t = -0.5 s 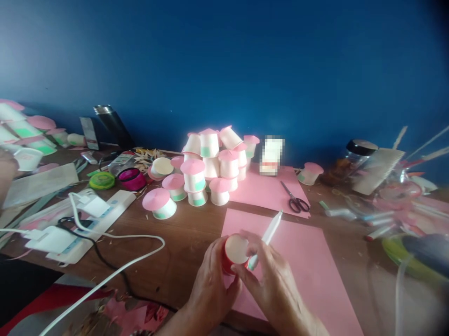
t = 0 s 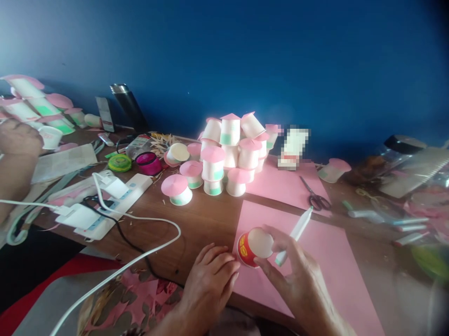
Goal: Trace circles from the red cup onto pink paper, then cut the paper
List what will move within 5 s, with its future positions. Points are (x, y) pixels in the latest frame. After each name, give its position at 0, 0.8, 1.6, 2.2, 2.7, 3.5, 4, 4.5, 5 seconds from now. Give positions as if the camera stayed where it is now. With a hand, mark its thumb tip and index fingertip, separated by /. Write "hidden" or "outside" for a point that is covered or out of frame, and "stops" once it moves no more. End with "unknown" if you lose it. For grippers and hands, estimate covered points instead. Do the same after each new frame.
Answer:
red paper cup: (254, 246) (255, 245) (259, 246) (263, 244) (271, 264) stops
white marker with green tip: (295, 234) (294, 232) (294, 233) (306, 238) (288, 210) (285, 201) (278, 209) stops
left hand: (231, 269)/(241, 266) (233, 269)/(242, 265) (243, 277)/(258, 267) (276, 291)/(281, 255) (274, 285)/(278, 256) (281, 297)/(280, 255) (282, 300)/(281, 256) (281, 301)/(278, 256) (280, 302)/(277, 256)
right hand: (263, 253)/(267, 231) (264, 254)/(272, 251) (265, 254)/(267, 232) (275, 266)/(278, 236) (280, 238)/(267, 235) (277, 233)/(272, 239) (275, 239)/(261, 237) (272, 241)/(266, 245) (275, 242)/(265, 250)

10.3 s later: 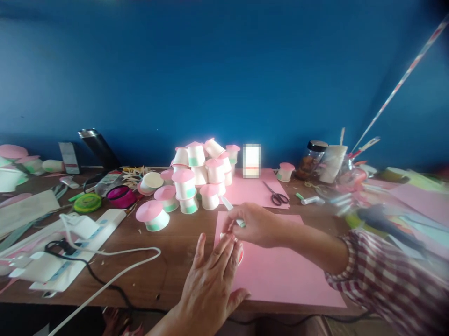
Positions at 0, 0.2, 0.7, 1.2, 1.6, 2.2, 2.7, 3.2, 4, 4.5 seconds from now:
white marker with green tip: (232, 209) (234, 209) (235, 208) (233, 208) (237, 208) (235, 206) (300, 235) (363, 208) outside (352, 287)
left hand: (250, 288)/(243, 244) (249, 288)/(243, 244) (250, 287)/(244, 244) (249, 287)/(243, 243) (249, 288)/(242, 243) (247, 285)/(243, 243) (245, 271)/(245, 242) (247, 266)/(249, 243) (244, 278)/(243, 252) (299, 328)/outside
right hand: (238, 231)/(224, 238) (237, 232)/(225, 238) (234, 234)/(226, 237) (235, 234)/(225, 236) (235, 234)/(225, 232) (239, 230)/(227, 234) (280, 252)/(279, 254) (356, 230)/(348, 228) outside (362, 310)/(341, 282)

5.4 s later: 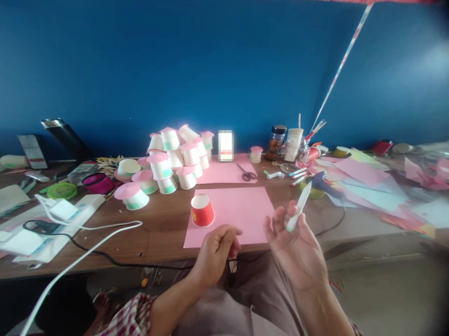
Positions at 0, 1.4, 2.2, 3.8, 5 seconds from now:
white marker with green tip: (300, 206) (345, 222) (277, 224) (327, 237) (309, 243)
left hand: (239, 231)/(243, 242) (196, 215)/(213, 218) (212, 224)/(231, 223) (233, 243)/(230, 265) unknown
right hand: (298, 212)/(294, 202) (325, 230)/(332, 226) (262, 225)/(260, 230) (301, 228)/(296, 231) (287, 239)/(285, 244)

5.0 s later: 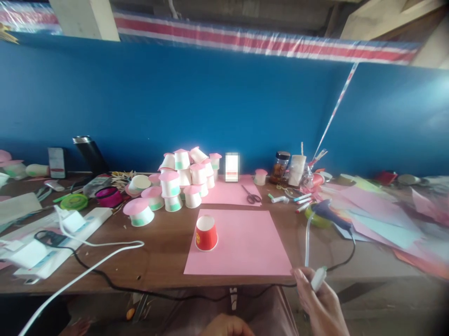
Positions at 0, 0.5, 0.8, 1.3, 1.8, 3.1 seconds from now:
white marker with green tip: (319, 278) (316, 278) (315, 280) (313, 283) hidden (299, 284)

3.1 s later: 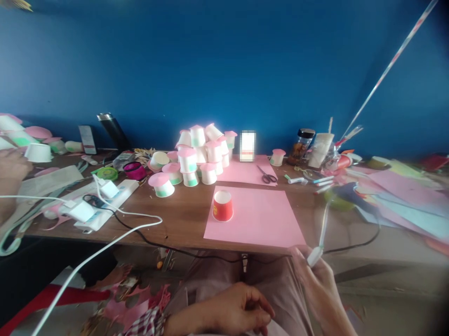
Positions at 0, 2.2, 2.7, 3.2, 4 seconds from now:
white marker with green tip: (314, 256) hidden hidden hidden (259, 193)

